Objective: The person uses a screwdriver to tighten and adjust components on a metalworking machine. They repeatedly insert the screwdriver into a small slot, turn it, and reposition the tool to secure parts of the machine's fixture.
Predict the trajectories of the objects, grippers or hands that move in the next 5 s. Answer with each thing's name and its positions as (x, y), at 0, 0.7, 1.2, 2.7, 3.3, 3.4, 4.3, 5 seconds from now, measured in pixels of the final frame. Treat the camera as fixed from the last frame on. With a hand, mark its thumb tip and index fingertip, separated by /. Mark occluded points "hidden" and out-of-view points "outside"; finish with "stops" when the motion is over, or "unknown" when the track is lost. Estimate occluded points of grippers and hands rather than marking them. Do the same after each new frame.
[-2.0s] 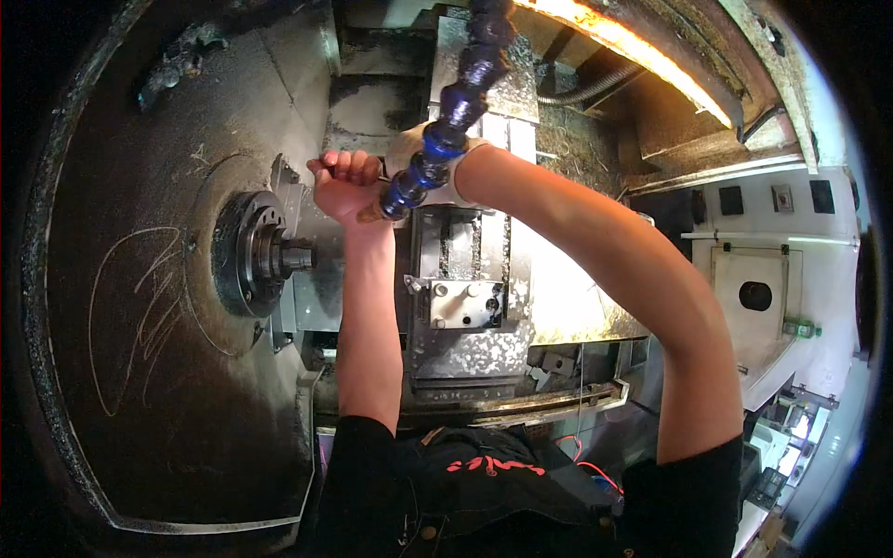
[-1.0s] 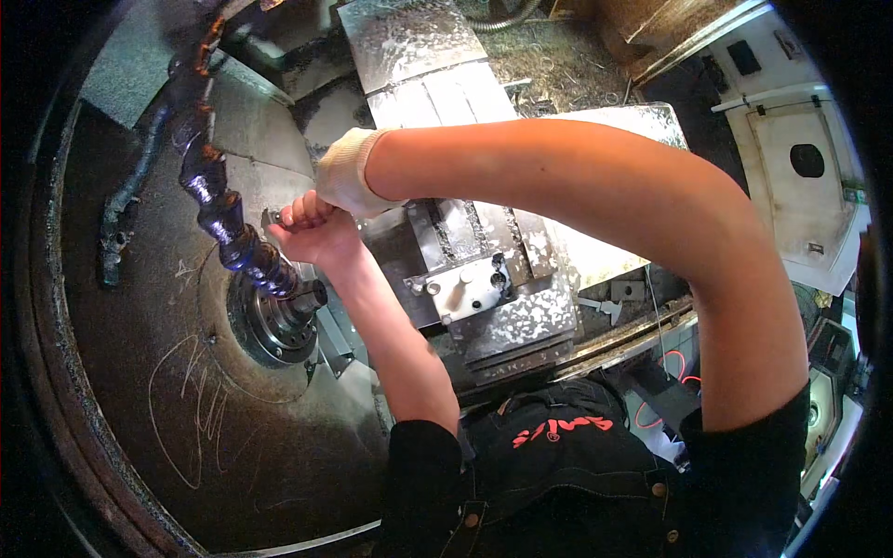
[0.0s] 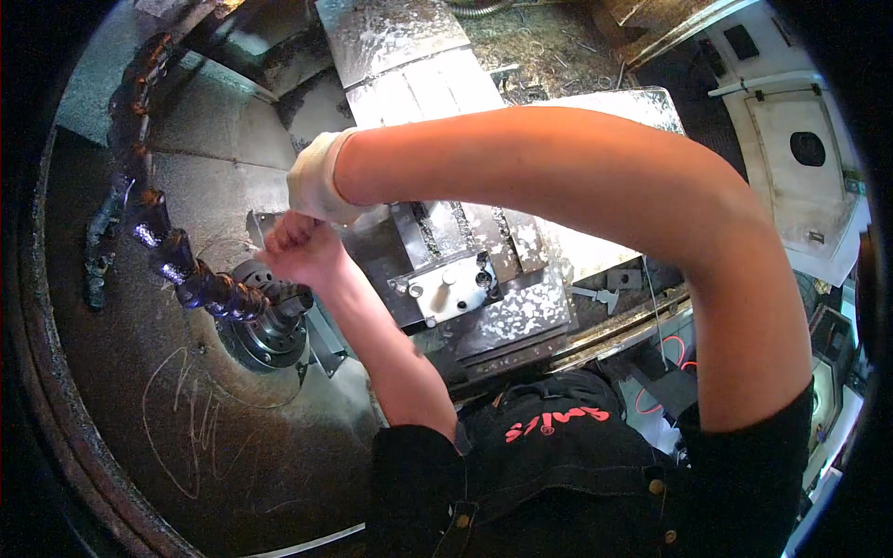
long metal hex key: hidden (329, 247) (387, 240) hidden (353, 174) (352, 173) (361, 169) (364, 166)
left hand: (250, 256)/(277, 250) (296, 301)/(316, 273) (407, 285)/(389, 268) (339, 184)/(353, 181) (339, 185)/(350, 182) (340, 185)/(351, 182) (347, 181)/(357, 180) (347, 177)/(362, 177)
right hand: (351, 213)/(335, 205) (365, 201)/(355, 194) (365, 194)/(361, 188) (350, 151)/(360, 132) (364, 148)/(368, 132) (364, 148)/(369, 130) (378, 142)/(403, 101) (379, 132)/(407, 110)

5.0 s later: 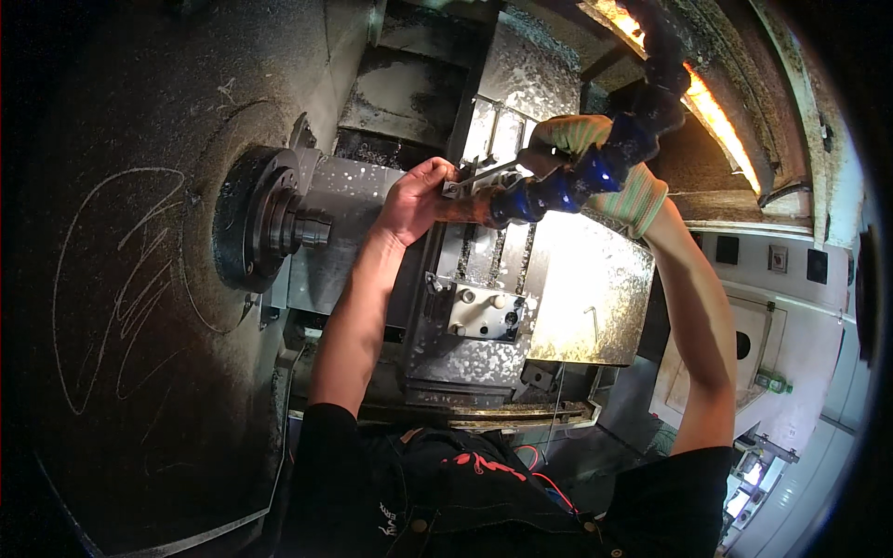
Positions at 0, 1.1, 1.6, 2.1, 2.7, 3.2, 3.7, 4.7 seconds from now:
long metal hex key: (487, 172) (394, 129) (395, 133) (396, 132) (395, 139) (388, 175) (395, 186) (399, 160)
left hand: (435, 162)/(446, 173) (432, 171)/(441, 170) (438, 177)/(443, 180) (429, 184)/(437, 179) (432, 183)/(443, 176) (431, 184)/(438, 175) (432, 186)/(439, 174) (395, 166)/(437, 170)
right hand: (531, 162)/(552, 165) (460, 159)/(451, 141) (463, 156)/(451, 133) (466, 158)/(457, 138) (465, 159)/(456, 139) (459, 177)/(448, 159) (442, 206)/(450, 174) (456, 171)/(445, 152)

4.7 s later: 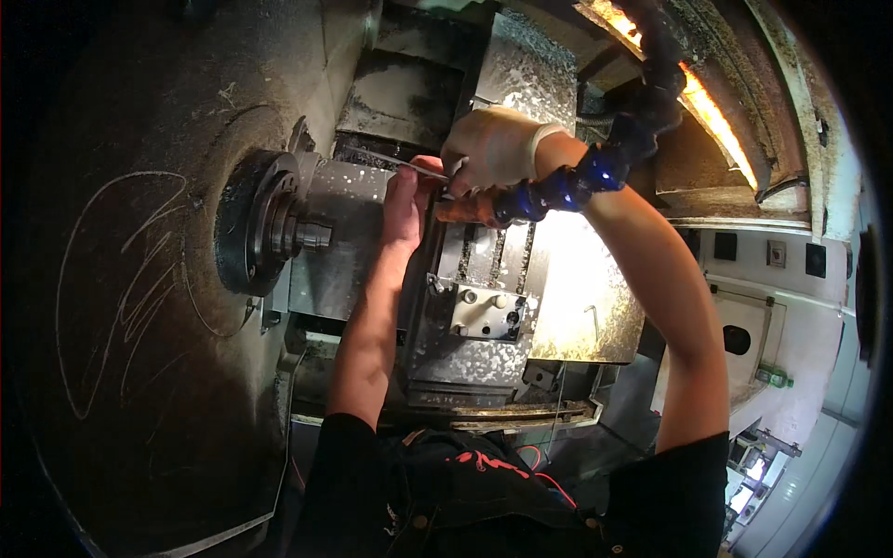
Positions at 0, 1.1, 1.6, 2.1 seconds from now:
long metal hex key: (399, 162) (440, 152) (432, 159) (433, 158)
left hand: (396, 169)/(437, 171) (397, 160)/(429, 178) (378, 168)/(415, 178) (370, 167)/(410, 181)
right hand: (456, 173)/(445, 154) (435, 121)/(421, 105) (447, 141)/(430, 123) (450, 148)/(444, 129)

